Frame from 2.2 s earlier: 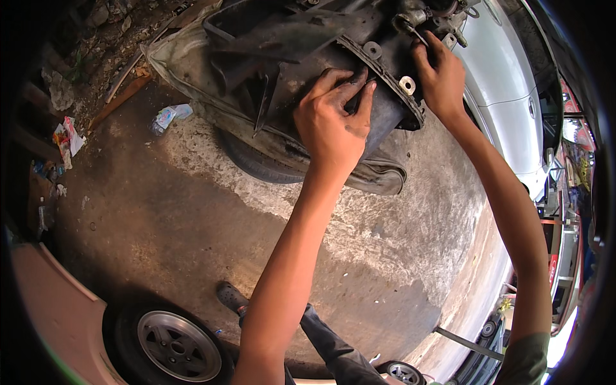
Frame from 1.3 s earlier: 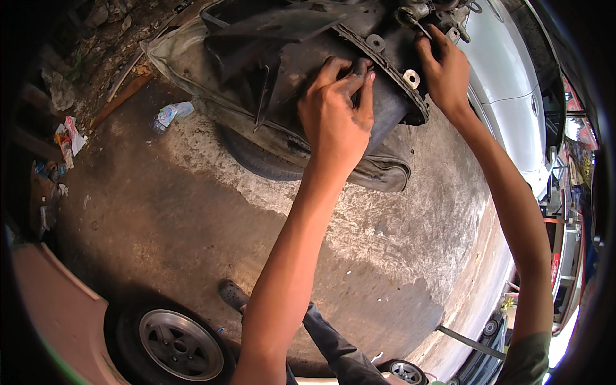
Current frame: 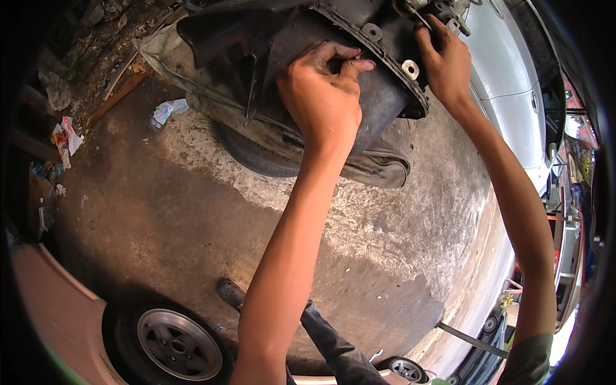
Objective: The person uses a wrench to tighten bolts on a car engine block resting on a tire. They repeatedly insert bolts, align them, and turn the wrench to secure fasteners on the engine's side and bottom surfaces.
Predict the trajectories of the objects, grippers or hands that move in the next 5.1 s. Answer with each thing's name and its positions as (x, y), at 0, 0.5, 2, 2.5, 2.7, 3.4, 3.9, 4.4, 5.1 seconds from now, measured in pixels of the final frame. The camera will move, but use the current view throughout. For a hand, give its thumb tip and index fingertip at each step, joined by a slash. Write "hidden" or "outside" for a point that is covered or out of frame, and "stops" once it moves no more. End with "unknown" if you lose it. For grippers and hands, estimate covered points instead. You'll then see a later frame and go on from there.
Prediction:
small dark bolt: (359, 56) (357, 60) (377, 63) (360, 52) (361, 52) (361, 52) (379, 69) (384, 69) (388, 82)
left hand: (361, 60)/(358, 56) (352, 60)/(352, 57) (376, 69)/(367, 62) (359, 58)/(353, 57) (363, 60)/(355, 58) (363, 60)/(355, 57) (375, 74)/(367, 68) (382, 77)/(375, 71) (383, 90)/(375, 83)

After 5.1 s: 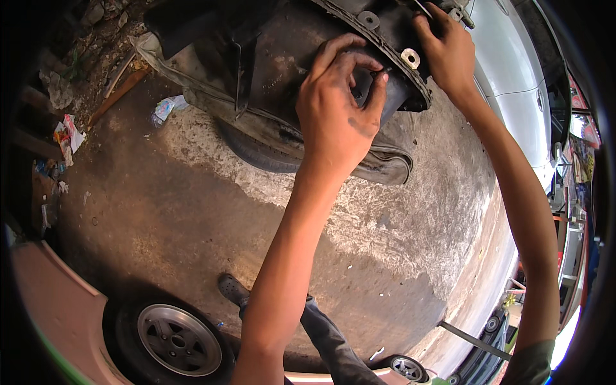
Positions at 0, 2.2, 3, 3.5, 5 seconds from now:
small silver wrench: hidden hidden (426, 7) (428, 9) (425, 34)
small dark bolt: (387, 69) (386, 86) (389, 83) (381, 81) (227, 54)
left hand: (382, 78)/(374, 70) (380, 92)/(371, 88) (381, 90)/(373, 83) (376, 88)/(370, 80) (222, 59)/(225, 56)

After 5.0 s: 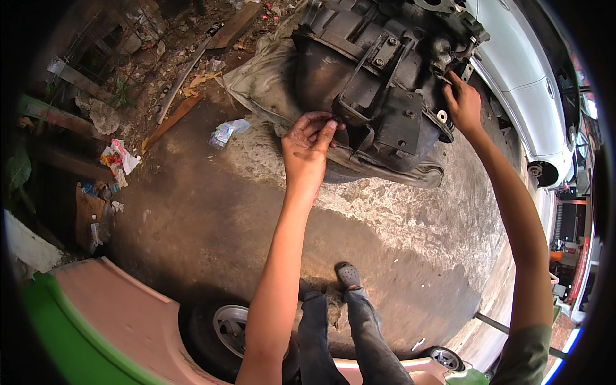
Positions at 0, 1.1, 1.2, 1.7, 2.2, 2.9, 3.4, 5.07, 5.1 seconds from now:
small silver wrench: (447, 80) (431, 79) (434, 75) (468, 128) (445, 151) (439, 152) (438, 154) (438, 159) (438, 159)
small dark bolt: (336, 118) (381, 166) (399, 166) (425, 152) (415, 135) (415, 130) (408, 124) (413, 136) (413, 136)
left hand: (334, 123)/(333, 118) (382, 168)/(380, 167) (400, 170)/(395, 167) (426, 156)/(422, 153) (416, 137)/(413, 135) (415, 131)/(414, 131) (405, 125)/(404, 128) (411, 137)/(409, 136) (411, 137)/(410, 136)
right hand: (443, 85)/(448, 71) (432, 86)/(434, 77) (436, 83)/(435, 74) (462, 127)/(455, 117) (443, 155)/(433, 154) (437, 157)/(429, 157) (437, 158)/(429, 157) (436, 164)/(428, 164) (436, 164)/(428, 164)

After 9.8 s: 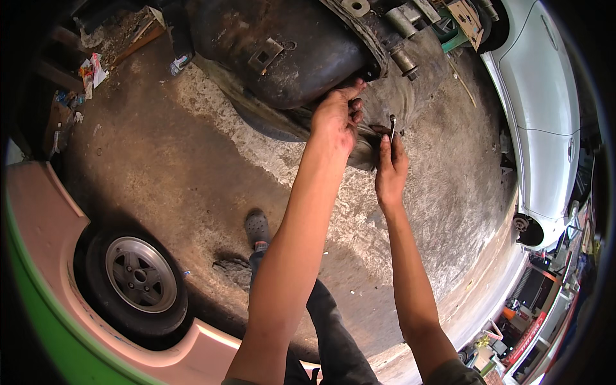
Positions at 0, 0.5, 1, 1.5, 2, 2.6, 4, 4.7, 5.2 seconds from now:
small silver wrench: (392, 133) (391, 134) (392, 134) (391, 135) (391, 134) (391, 135) (363, 112) (349, 105) (345, 105)
left hand: (357, 80)/(357, 82) (357, 80)/(358, 80) (356, 81)/(358, 80) (355, 82)/(354, 82) (356, 81)/(355, 80) (355, 80)/(355, 79) (302, 121)/(312, 119) (290, 90)/(295, 90) (280, 21)/(266, 12)
right hand: (385, 138)/(377, 134) (386, 137)/(377, 131) (385, 138)/(376, 133) (385, 137)/(377, 131) (384, 138)/(376, 133) (384, 139)/(376, 133) (369, 126)/(367, 122) (352, 108)/(345, 109) (349, 108)/(347, 108)

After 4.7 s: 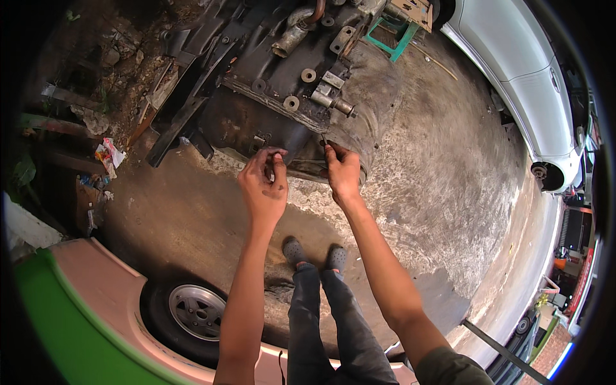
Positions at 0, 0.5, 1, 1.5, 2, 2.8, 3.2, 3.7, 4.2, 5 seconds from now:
small silver wrench: (325, 143) (323, 143) (334, 137) (340, 153) (314, 164) (316, 156) (332, 140) (326, 154) (324, 151) (330, 148)
left hand: (277, 158)/(281, 155) (255, 112)/(245, 107) (259, 115)/(243, 106) stops
right hand: (327, 146)/(325, 146) (326, 146)/(326, 144) (338, 141)/(340, 139) (343, 156)/(346, 154) (315, 149)/(315, 151) (321, 139)/(319, 141) (337, 139)/(333, 142) (328, 154)/(323, 148) (330, 153)/(323, 143) (347, 147)/(343, 149)

